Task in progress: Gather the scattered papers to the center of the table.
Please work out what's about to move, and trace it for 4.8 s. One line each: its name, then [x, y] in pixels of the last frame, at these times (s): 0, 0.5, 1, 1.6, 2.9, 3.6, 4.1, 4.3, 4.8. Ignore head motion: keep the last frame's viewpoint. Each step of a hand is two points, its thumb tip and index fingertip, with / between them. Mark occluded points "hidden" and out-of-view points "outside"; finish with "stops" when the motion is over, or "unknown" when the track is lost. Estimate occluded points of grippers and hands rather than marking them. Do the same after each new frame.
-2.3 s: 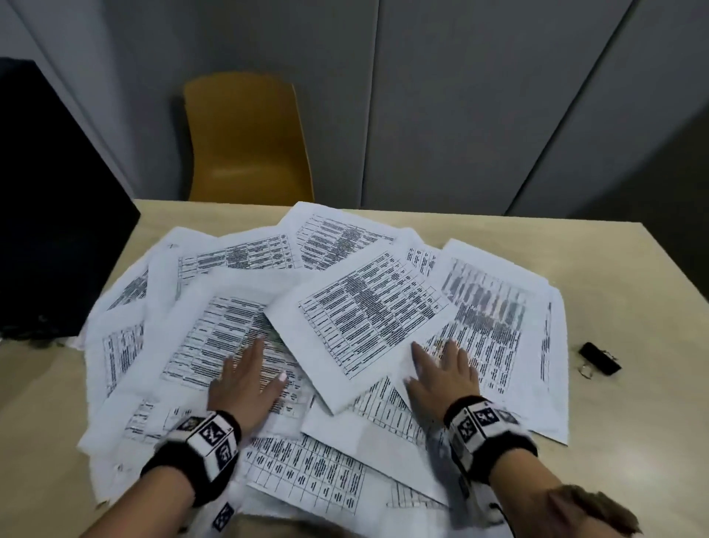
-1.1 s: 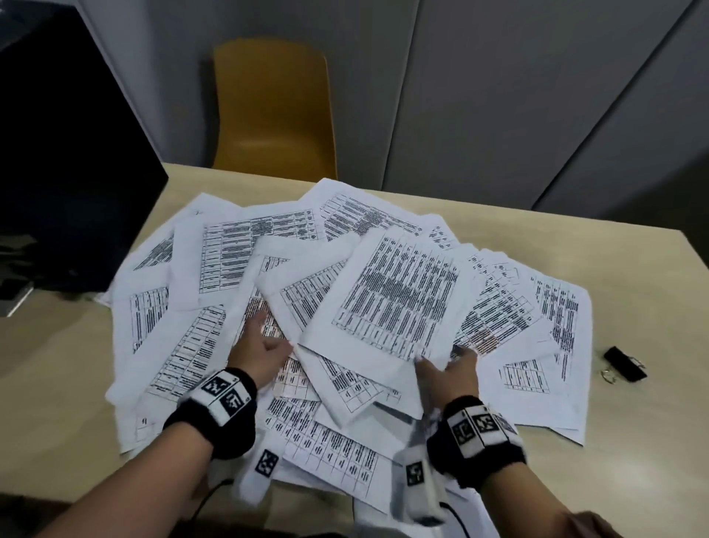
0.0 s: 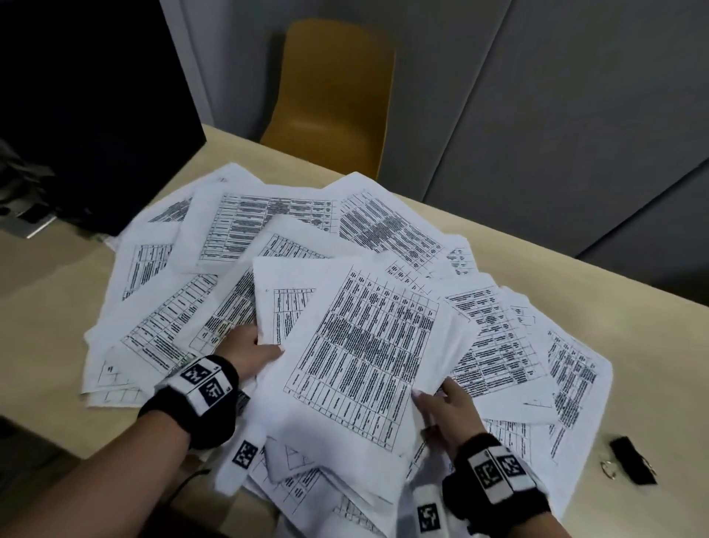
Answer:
stack of printed papers: [354, 355] [361, 349] [364, 360] [333, 374] [290, 285] [324, 352] [321, 366] [318, 366] [312, 365]
bunch of printed sheets: hidden hidden hidden hidden [410, 374] [440, 380] [486, 348] [499, 301] [567, 209]
left hand: [281, 347]/[277, 344] [287, 332]/[275, 317] [250, 346]/[244, 302] [258, 359]/[262, 346] [207, 281]/[198, 276] [242, 325]/[241, 327] [236, 337]/[245, 329] [237, 338]/[245, 332] [236, 337]/[235, 339]
right hand: [412, 395]/[415, 383] [409, 377]/[414, 369] [424, 413]/[430, 408] [415, 390]/[424, 381] [413, 419]/[462, 361] [436, 403]/[443, 400] [496, 418]/[495, 394] [528, 404]/[521, 387] [637, 327]/[620, 290]

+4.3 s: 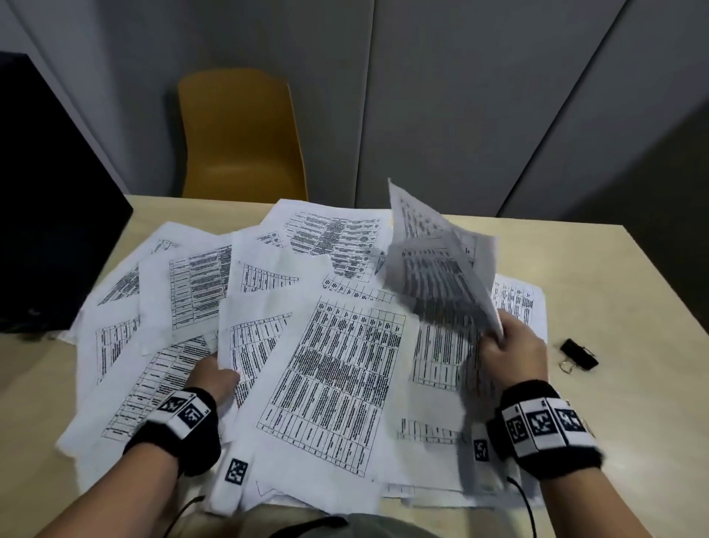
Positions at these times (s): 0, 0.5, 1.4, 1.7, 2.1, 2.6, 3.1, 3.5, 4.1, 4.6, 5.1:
stack of printed papers: [316, 377] [311, 377] [317, 368] [328, 361] [332, 368] [302, 352] [301, 352] [308, 358] [312, 361] [322, 386] [326, 380]
bunch of printed sheets: [443, 266] [459, 180] [343, 345] hidden hidden hidden hidden hidden hidden hidden hidden
bunch of printed sheets: hidden hidden [460, 326] [460, 326] [460, 326] [449, 330] [431, 330] [438, 335] [490, 252] [354, 384] hidden
left hand: [232, 380]/[237, 373] [231, 379]/[232, 381] [261, 366]/[255, 361] [255, 381]/[251, 370] [266, 373]/[263, 358] [235, 376]/[237, 367] [235, 381]/[234, 367] [255, 373]/[242, 367] [253, 376]/[248, 370] [251, 333]/[243, 343] [275, 373]/[265, 350]
right hand: [491, 337]/[481, 326] [525, 243]/[507, 223] [402, 360]/[399, 350] [405, 315]/[411, 315] [418, 333]/[412, 333] [468, 337]/[499, 324] [400, 368]/[414, 360] [450, 369]/[449, 363] [563, 282]/[545, 263] [408, 358]/[407, 358] [376, 359]/[407, 331]

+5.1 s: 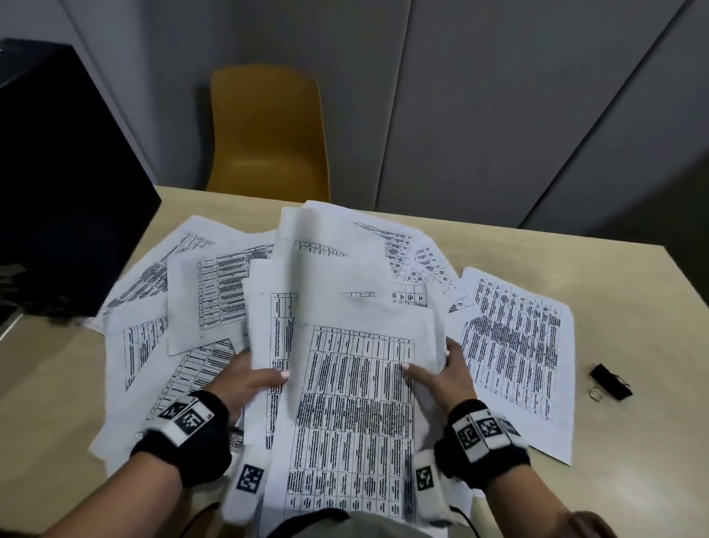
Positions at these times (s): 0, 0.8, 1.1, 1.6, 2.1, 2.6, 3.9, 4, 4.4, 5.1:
stack of printed papers: [343, 388] [372, 393] [377, 395] [376, 400] [373, 405] [373, 405] [366, 414] [369, 415] [368, 416] [362, 381]
bunch of printed sheets: [219, 291] [244, 283] [241, 330] [239, 347] [228, 345] [232, 374] [224, 372] [208, 363] [195, 209] [366, 374]
left hand: [294, 377]/[284, 352] [247, 338]/[231, 304] [261, 366]/[266, 344] [259, 344]/[219, 310] [282, 372]/[277, 356] [222, 401]/[189, 391] [155, 375]/[149, 364] [132, 356]/[128, 345] [70, 226]/[59, 225] [296, 397]/[291, 380]
right hand: [396, 371]/[428, 344] [430, 368]/[447, 374] [425, 371]/[447, 379] [426, 378]/[444, 387] [417, 376]/[441, 383] [423, 383]/[447, 386] [421, 389]/[435, 393] [420, 390]/[434, 394] [420, 393]/[432, 396] [410, 385]/[428, 389]

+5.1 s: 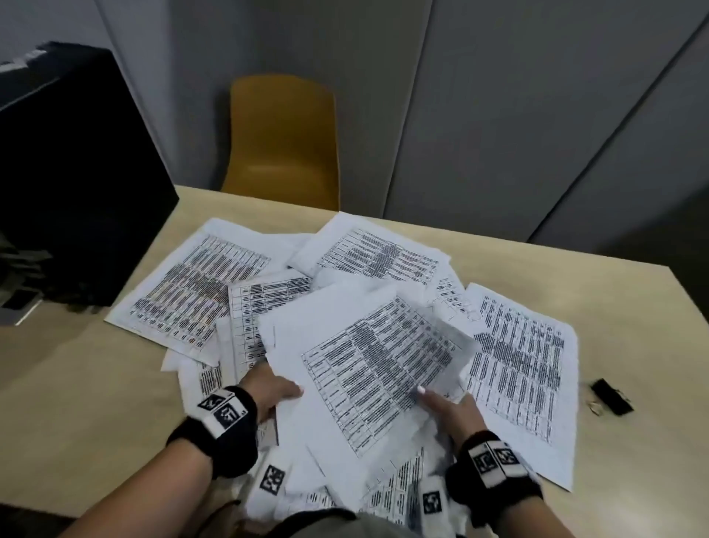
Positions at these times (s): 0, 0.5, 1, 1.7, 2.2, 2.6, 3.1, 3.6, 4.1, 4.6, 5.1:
stack of printed papers: [366, 383] [367, 386] [368, 393] [363, 392] [373, 372] [311, 362] [284, 357] [302, 359] [310, 360] [316, 364] [318, 366]
bunch of printed sheets: [379, 255] [379, 255] [379, 255] [379, 255] [379, 255] [379, 255] [392, 258] [426, 328] [444, 330] [486, 337] [592, 260]
left hand: [300, 394]/[296, 378] [271, 366]/[274, 332] [287, 305]/[294, 307] [325, 317]/[318, 308] [322, 341]/[308, 336] [258, 369]/[247, 364] [227, 375]/[220, 370] [250, 368]/[246, 359] [257, 370]/[250, 363] [262, 372]/[240, 362] [263, 370]/[254, 364]
right hand: [412, 389]/[430, 395] [414, 386]/[447, 381] [416, 401]/[433, 386] [409, 407]/[419, 389] [425, 397]/[431, 390] [462, 333]/[472, 329] [394, 311]/[443, 290] [440, 306]/[475, 286] [455, 357]/[457, 348] [524, 342]/[521, 335] [630, 286]/[611, 293]

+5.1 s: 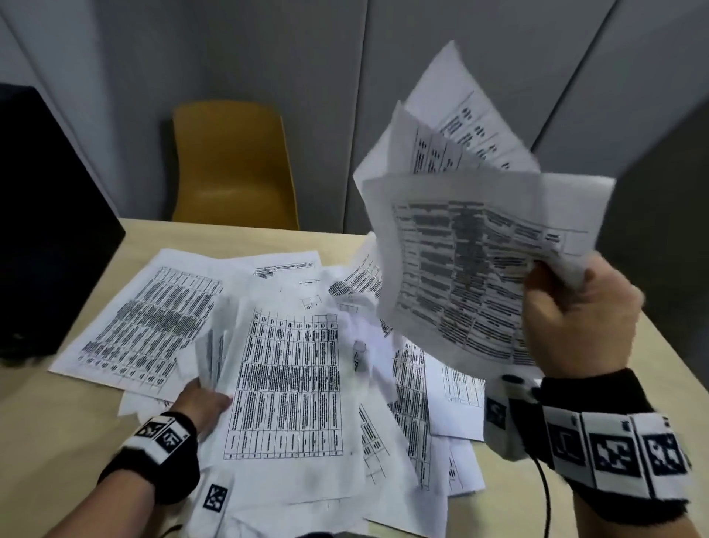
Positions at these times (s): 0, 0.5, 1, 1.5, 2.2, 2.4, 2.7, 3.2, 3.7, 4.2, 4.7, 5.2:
stack of printed papers: [288, 386] [304, 398] [318, 408] [309, 410] [292, 370] [293, 376] [281, 373] [258, 357] [281, 361] [287, 367] stops
bunch of printed sheets: [476, 255] [359, 383] [345, 407] [327, 412] hidden hidden hidden hidden hidden hidden hidden hidden
bunch of printed sheets: [482, 343] [482, 343] [482, 343] [482, 343] [451, 362] [448, 369] [439, 378] [430, 357] [425, 351] [408, 331] [415, 356] [429, 359]
left hand: [231, 399]/[221, 393] [226, 399]/[216, 398] [254, 373]/[238, 375] [238, 389]/[226, 388] [221, 392]/[215, 391] [222, 397]/[210, 392] [203, 403]/[194, 395] [188, 402]/[195, 410] [212, 400]/[210, 396] [215, 398]/[213, 394] [212, 401]/[213, 400] [214, 404]/[212, 401]
right hand: [543, 272]/[530, 280] [410, 397]/[414, 390] [391, 346]/[379, 337] [341, 423]/[352, 367] [403, 397]/[421, 373] [444, 391]/[502, 368] [465, 394]/[507, 366] [460, 385]/[478, 361] [459, 376]/[533, 355] [428, 345]/[483, 345] [450, 383]/[457, 372] [432, 407]/[446, 407]

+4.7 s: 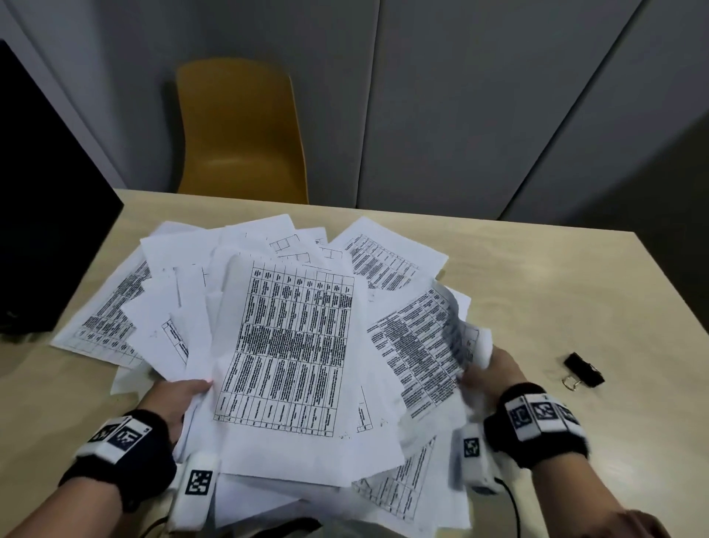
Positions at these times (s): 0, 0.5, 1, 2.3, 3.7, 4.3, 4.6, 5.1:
stack of printed papers: [284, 353] [289, 352] [301, 367] [279, 399] [252, 339] [260, 343] [253, 343] [281, 344]
bunch of printed sheets: [421, 349] [436, 356] [443, 346] [386, 276] [254, 290] hidden hidden hidden
bunch of printed sheets: [384, 258] [384, 258] [384, 258] hidden [400, 294] [410, 308] [405, 314] [404, 298]
left hand: [208, 384]/[210, 382] [210, 387]/[210, 383] [219, 385]/[213, 369] [214, 394]/[214, 379] [182, 375]/[181, 375] [191, 376]/[195, 369] [185, 376]/[194, 368] [212, 373]/[210, 365]
right hand: [459, 376]/[468, 364] [438, 402]/[453, 401] [470, 383]/[475, 378] [465, 304]/[456, 288] [378, 361]/[384, 337] [381, 391]/[391, 364] [442, 342]/[460, 336] [427, 323]/[461, 324]

